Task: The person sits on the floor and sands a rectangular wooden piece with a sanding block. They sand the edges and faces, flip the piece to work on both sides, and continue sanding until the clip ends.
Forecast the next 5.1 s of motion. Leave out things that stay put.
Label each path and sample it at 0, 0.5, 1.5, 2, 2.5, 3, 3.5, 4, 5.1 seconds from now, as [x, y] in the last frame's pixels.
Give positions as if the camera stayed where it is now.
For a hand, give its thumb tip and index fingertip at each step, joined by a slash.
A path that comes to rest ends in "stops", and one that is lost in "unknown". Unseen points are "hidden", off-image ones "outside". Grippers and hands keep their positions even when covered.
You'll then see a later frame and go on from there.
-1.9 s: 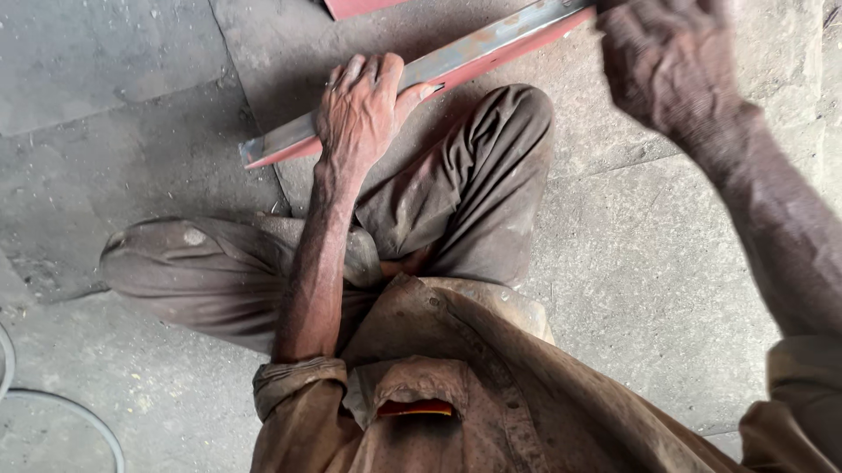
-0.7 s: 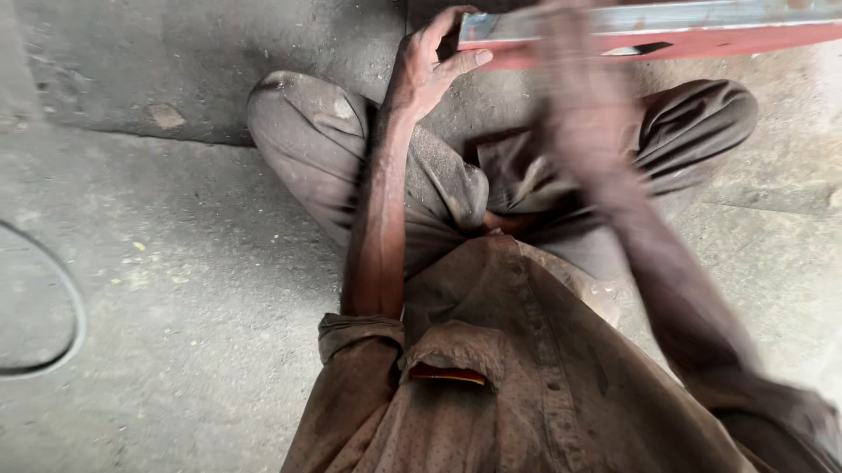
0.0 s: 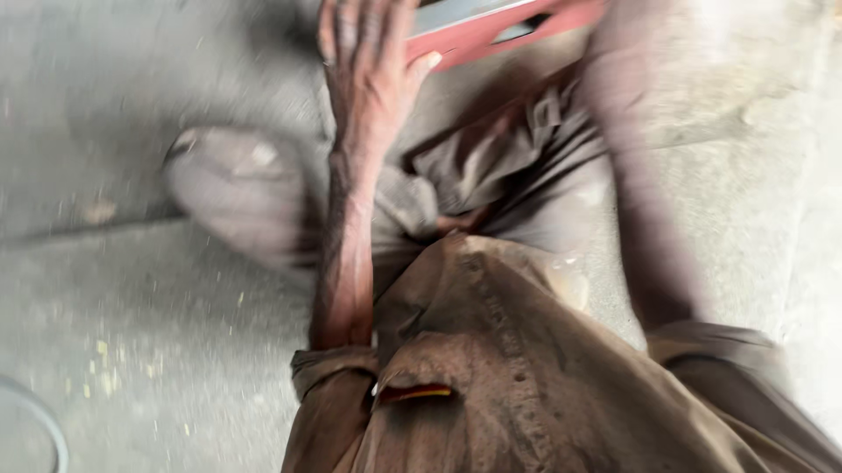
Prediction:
red rectangular panel with a cut-out and metallic edges: [507, 26] [513, 11] [507, 8] [476, 33] outside outside outside outside [616, 56]
folded sandpaper pad: hidden hidden [686, 31] [657, 148] outside hidden hidden hidden hidden
left hand: [435, 54]/outside [444, 30]/outside [461, 19]/outside outside outside outside outside outside [524, 52]/[516, 46]
right hand: [592, 29]/outside [588, 28]/outside [722, 17]/outside [680, 148]/[681, 125] [785, 40]/outside [708, 33]/outside [684, 23]/outside [687, 23]/outside [661, 95]/[741, 5]

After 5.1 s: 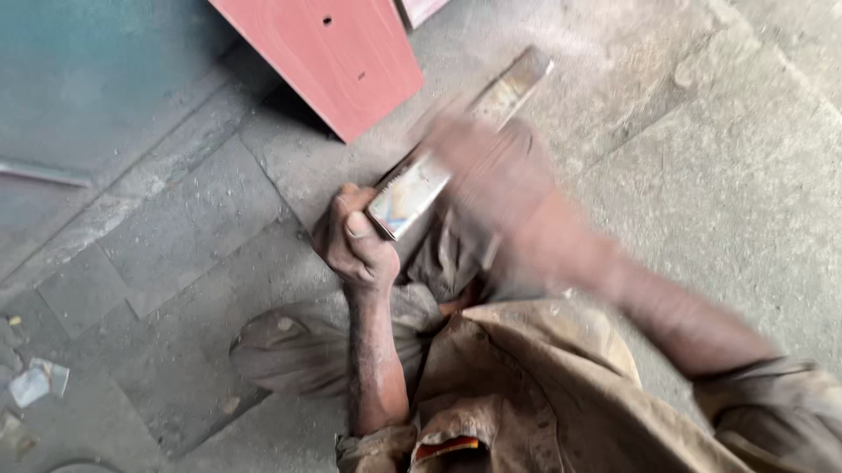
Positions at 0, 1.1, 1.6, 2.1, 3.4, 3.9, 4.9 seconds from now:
red rectangular panel with a cut-out and metallic edges: [428, 171] [388, 130] [381, 185] [445, 164] [424, 203] [420, 200] [450, 158]
folded sandpaper pad: hidden hidden hidden hidden [457, 154] [429, 179] [370, 231]
left hand: [352, 213]/[372, 197] [297, 158]/[334, 156] [309, 225]/[336, 204] [352, 218]/[375, 198] [336, 283]/[362, 260] [323, 286]/[350, 264] [331, 238]/[342, 219]
right hand: [480, 169]/[472, 107] [413, 132]/[424, 45] [432, 183]/[427, 99] [499, 169]/[478, 103] [463, 216]/[483, 136] [512, 174]/[477, 124] [440, 265]/[393, 242]

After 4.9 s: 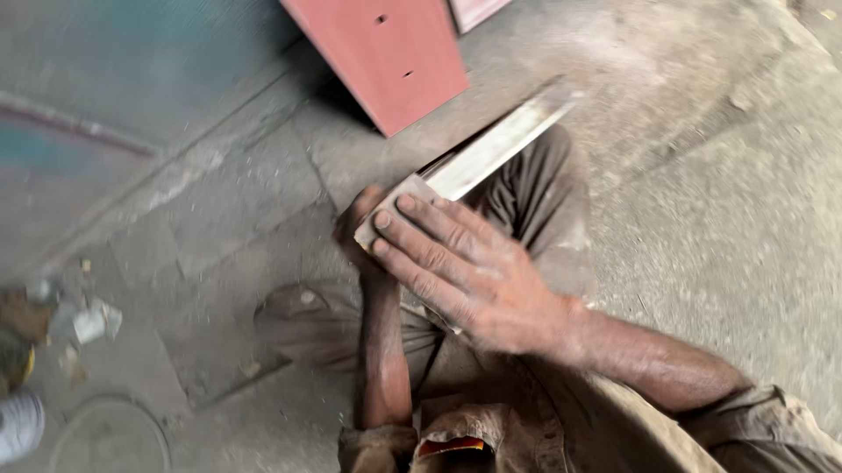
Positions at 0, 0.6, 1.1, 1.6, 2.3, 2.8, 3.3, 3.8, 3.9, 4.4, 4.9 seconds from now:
red rectangular panel with a cut-out and metallic edges: [480, 155] [504, 116] [444, 151] [431, 153] [442, 150] [472, 122] [474, 105] [450, 134] [454, 139] [471, 132] [436, 147]
folded sandpaper pad: [392, 210] hidden hidden hidden hidden hidden [392, 143] [597, 47] [545, 69] hidden hidden
left hand: [358, 218]/[371, 204] [379, 176]/[410, 164] [351, 184]/[385, 169] [316, 209]/[349, 201] [326, 206]/[356, 196] [374, 174]/[401, 161] [352, 158]/[378, 151] [324, 191]/[356, 187] [330, 194]/[362, 188] [372, 168]/[404, 166] [315, 200]/[353, 192]
right hand: [454, 253]/[411, 221] [473, 184]/[438, 157] [474, 151]/[472, 98] [511, 149]/[500, 94] [502, 156]/[494, 116] [464, 162]/[448, 122] [474, 162]/[445, 128] [604, 103]/[604, 40] [567, 126]/[559, 64] [465, 188]/[451, 136] [504, 151]/[490, 96]

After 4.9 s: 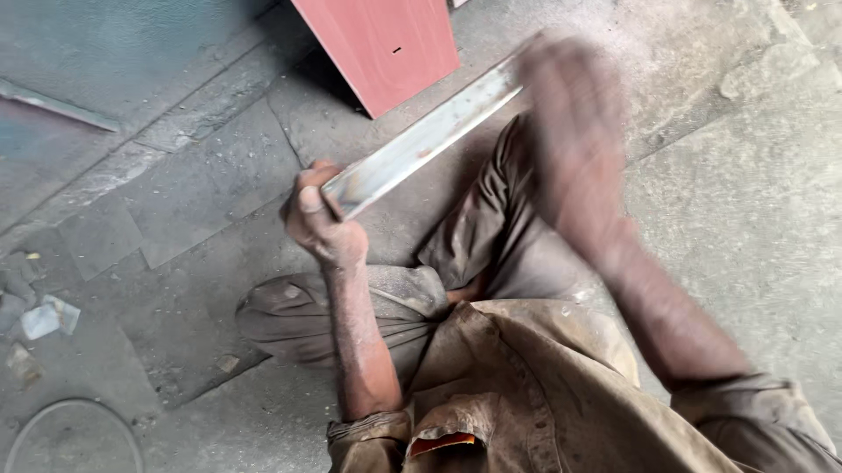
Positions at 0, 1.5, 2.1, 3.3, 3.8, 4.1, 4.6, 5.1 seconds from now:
red rectangular panel with a cut-out and metallic edges: [434, 131] [443, 113] [416, 141] [424, 127] [371, 142] [344, 153] [329, 211] [324, 226]
folded sandpaper pad: hidden hidden [499, 83] hidden [480, 63] [403, 81] [473, 124] [456, 140]
left hand: [304, 189]/[342, 179] [306, 170]/[344, 158] [271, 199]/[310, 194] [298, 173]/[335, 160] [233, 193]/[257, 166] [186, 233]/[188, 199] [147, 286]/[167, 246] [138, 335]/[156, 288]
right hand: [506, 138]/[497, 77] [499, 119]/[494, 57] [495, 140]/[514, 79] [506, 146]/[475, 96] [459, 106]/[463, 36] [391, 125]/[370, 42] [467, 155]/[454, 108] [477, 161]/[469, 123]

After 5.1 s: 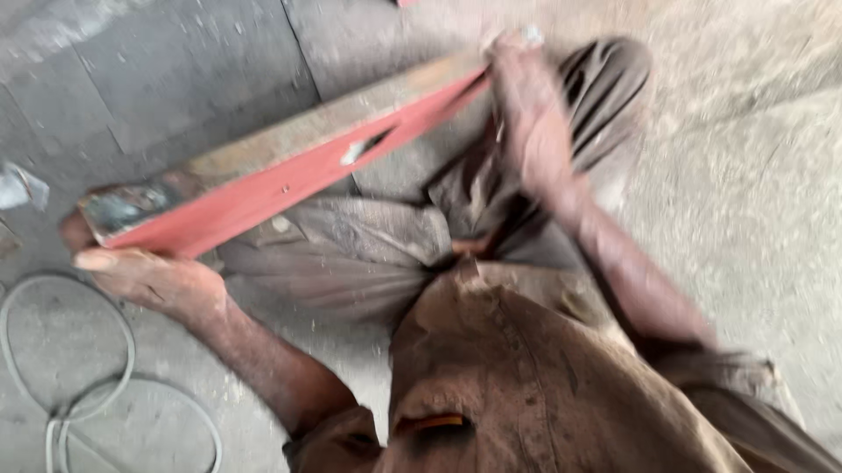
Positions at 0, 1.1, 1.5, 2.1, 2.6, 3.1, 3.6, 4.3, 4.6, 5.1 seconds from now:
red rectangular panel with a cut-out and metallic edges: [322, 151] [327, 151] [311, 153] [310, 159] [331, 145] [384, 112] [321, 131] [321, 143] [316, 149] [322, 145]
folded sandpaper pad: [500, 55] hidden hidden [503, 79] [348, 92] [308, 159] [338, 117] [373, 69] [423, 69] [499, 69]
left hand: [90, 268]/[115, 204] [101, 266]/[117, 201] [64, 267]/[67, 203] [76, 278]/[92, 223] [146, 229]/[174, 198] [175, 197]/[193, 148] [149, 188]/[178, 145] [104, 224]/[135, 202] [96, 256]/[101, 218] [121, 212]/[145, 199]
right hand: [520, 88]/[522, 35] [477, 100]/[473, 35] [477, 70]/outside [498, 97]/[502, 35] [399, 164]/[370, 105] [347, 176]/[303, 124] [372, 159]/[326, 109] [414, 129]/[395, 75] [516, 78]/[522, 18] [484, 114]/[488, 28]

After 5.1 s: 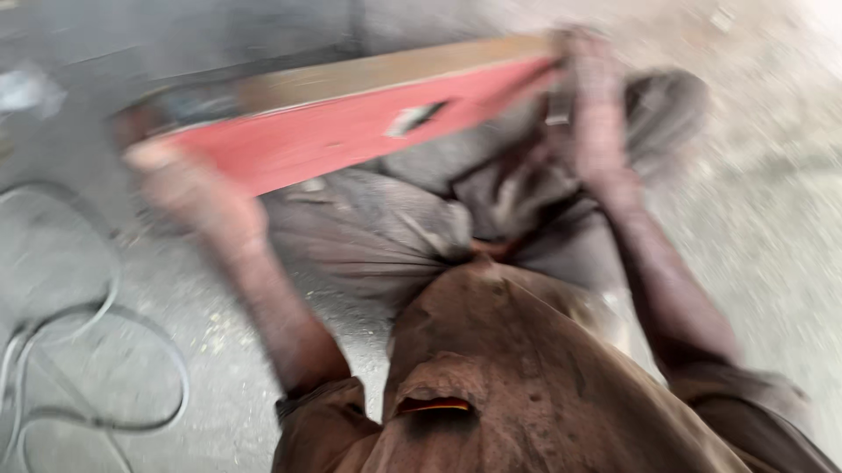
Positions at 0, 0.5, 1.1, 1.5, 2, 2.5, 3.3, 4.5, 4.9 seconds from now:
red rectangular panel with a cut-out and metallic edges: [368, 116] [369, 105] [361, 133] [354, 153] [480, 97] [464, 104] [375, 110] [353, 120] [349, 123]
folded sandpaper pad: [562, 79] [483, 69] [328, 49] [339, 72] [264, 116] [321, 152] [582, 45] [538, 55] [592, 55]
left hand: [156, 140]/[177, 131] [238, 71]/[264, 35] [257, 38]/outside [309, 41]/[272, 8] [285, 57]/[282, 18] [264, 95]/[274, 45] [148, 133]/[202, 83] [96, 178]/[131, 144] [101, 193]/[71, 138]
right hand: [534, 121]/[563, 36] [404, 130]/[385, 41] [389, 86]/[340, 3] [395, 147]/[336, 125] [324, 187]/[243, 107] [404, 190]/[342, 146] [543, 101]/[547, 25] [555, 116]/[567, 55] [571, 104]/[585, 42]

